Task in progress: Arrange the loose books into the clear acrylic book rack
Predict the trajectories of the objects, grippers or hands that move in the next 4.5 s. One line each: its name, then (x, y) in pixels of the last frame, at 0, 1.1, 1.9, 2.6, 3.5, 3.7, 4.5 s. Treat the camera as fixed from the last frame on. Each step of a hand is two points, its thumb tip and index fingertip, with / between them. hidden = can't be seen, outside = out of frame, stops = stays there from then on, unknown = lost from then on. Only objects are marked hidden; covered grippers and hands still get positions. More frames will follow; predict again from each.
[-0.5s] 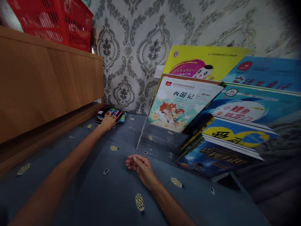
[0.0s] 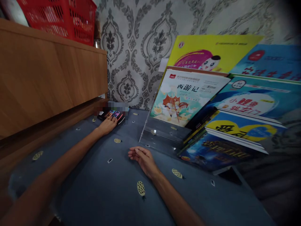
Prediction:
red and black folk culture book: (111, 117) (116, 139) (118, 159) (142, 185) (152, 184) stops
left hand: (115, 123)/(118, 120) (111, 134)/(109, 126) (120, 149)/(123, 138) (141, 171)/(145, 155) (140, 153)/(143, 156) (140, 154)/(143, 157) (150, 162)/(156, 160)
right hand: (135, 149)/(131, 150) (128, 155)/(126, 155) (132, 162)/(129, 155) (152, 169)/(147, 161) (165, 169)/(160, 160) (166, 168)/(160, 160) (167, 166)/(160, 159)

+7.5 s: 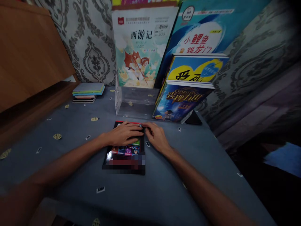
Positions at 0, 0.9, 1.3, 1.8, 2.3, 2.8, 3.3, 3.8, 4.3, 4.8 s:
red and black folk culture book: (126, 145) (126, 143) (126, 142) (126, 143) (127, 143) (127, 143) (128, 139) (128, 137) stops
left hand: (138, 139)/(144, 136) (137, 137)/(143, 136) (137, 140)/(144, 138) (139, 143)/(143, 142) (140, 149)/(145, 146) (144, 177)/(149, 144) (143, 166)/(148, 139) (142, 163)/(146, 138) (141, 163)/(146, 143) (142, 162)/(144, 150)
right hand: (146, 129)/(139, 125) (141, 140)/(137, 127) (142, 140)/(138, 127) (146, 137)/(138, 130) stops

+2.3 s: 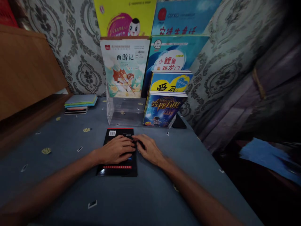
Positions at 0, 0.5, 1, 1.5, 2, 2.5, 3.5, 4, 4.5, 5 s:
red and black folk culture book: (119, 151) (119, 150) (120, 147) (120, 145) stops
left hand: (131, 155)/(136, 153) (136, 184)/(140, 150) (135, 172)/(139, 145) (134, 169)/(137, 144) (133, 170)/(137, 149) (134, 169)/(136, 157) (127, 167)/(124, 168) (108, 134)/(112, 129) (108, 133)/(111, 126) (102, 148)/(108, 138)
right hand: (137, 143)/(129, 138) (137, 142)/(130, 138) (137, 141)/(130, 137) (138, 142)/(130, 136) (137, 142)/(130, 137) (137, 142)/(129, 138) (133, 151)/(127, 148) (125, 162)/(120, 153) (124, 167)/(120, 154) (124, 167)/(121, 153)

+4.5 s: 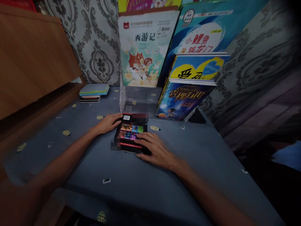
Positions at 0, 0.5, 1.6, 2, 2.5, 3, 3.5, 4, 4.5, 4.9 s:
red and black folk culture book: (132, 132) (130, 132) (132, 134) (131, 143) (130, 186) (136, 128) (134, 142) stops
left hand: (121, 121)/(123, 116) (115, 135)/(120, 126) (131, 165)/(141, 156) (120, 176)/(126, 148) (99, 213)/(121, 208) (117, 113)/(118, 110) (124, 125)/(123, 122) (124, 124)/(127, 122) stops
right hand: (136, 154)/(133, 142) (136, 154)/(133, 141) (138, 155)/(132, 140) (136, 175)/(131, 152) (148, 225)/(131, 215) (149, 136)/(147, 142) (143, 140)/(150, 148) (141, 135)/(140, 138) (126, 131)/(122, 124) (137, 131)/(134, 125)

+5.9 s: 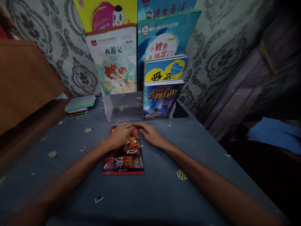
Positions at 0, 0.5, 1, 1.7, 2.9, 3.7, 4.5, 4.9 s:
left hand: (131, 132)/(137, 130) (130, 133)/(137, 132) (131, 138)/(140, 139) (139, 168)/(142, 151) (131, 170)/(132, 166) (129, 169)/(130, 165) (118, 176)/(109, 180) (141, 150)/(137, 146)
right hand: (141, 129)/(133, 125) (141, 130)/(132, 125) (139, 132)/(132, 129) (139, 132)/(132, 131) (140, 154)/(131, 152) (140, 156)/(132, 156) (147, 144)/(140, 143) (146, 136)/(139, 134)

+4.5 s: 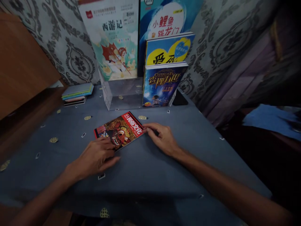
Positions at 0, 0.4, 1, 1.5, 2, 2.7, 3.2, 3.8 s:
red and black folk culture book: (119, 133) (119, 132) (120, 131) (120, 130) (120, 130) (120, 130) (119, 134) (120, 143)
left hand: (120, 157)/(111, 161) (141, 135)/(137, 131) (141, 132)/(136, 132) (141, 133)/(136, 133) (142, 136)/(143, 132) (144, 139)/(148, 131) (128, 121)/(128, 117) (124, 116)/(119, 119)
right hand: (147, 129)/(140, 128) (146, 122)/(139, 120) (149, 121)/(142, 119) (149, 121)/(142, 119) (150, 125)/(143, 124) (150, 126)/(142, 124) (144, 131)/(139, 131) (142, 132)/(138, 128)

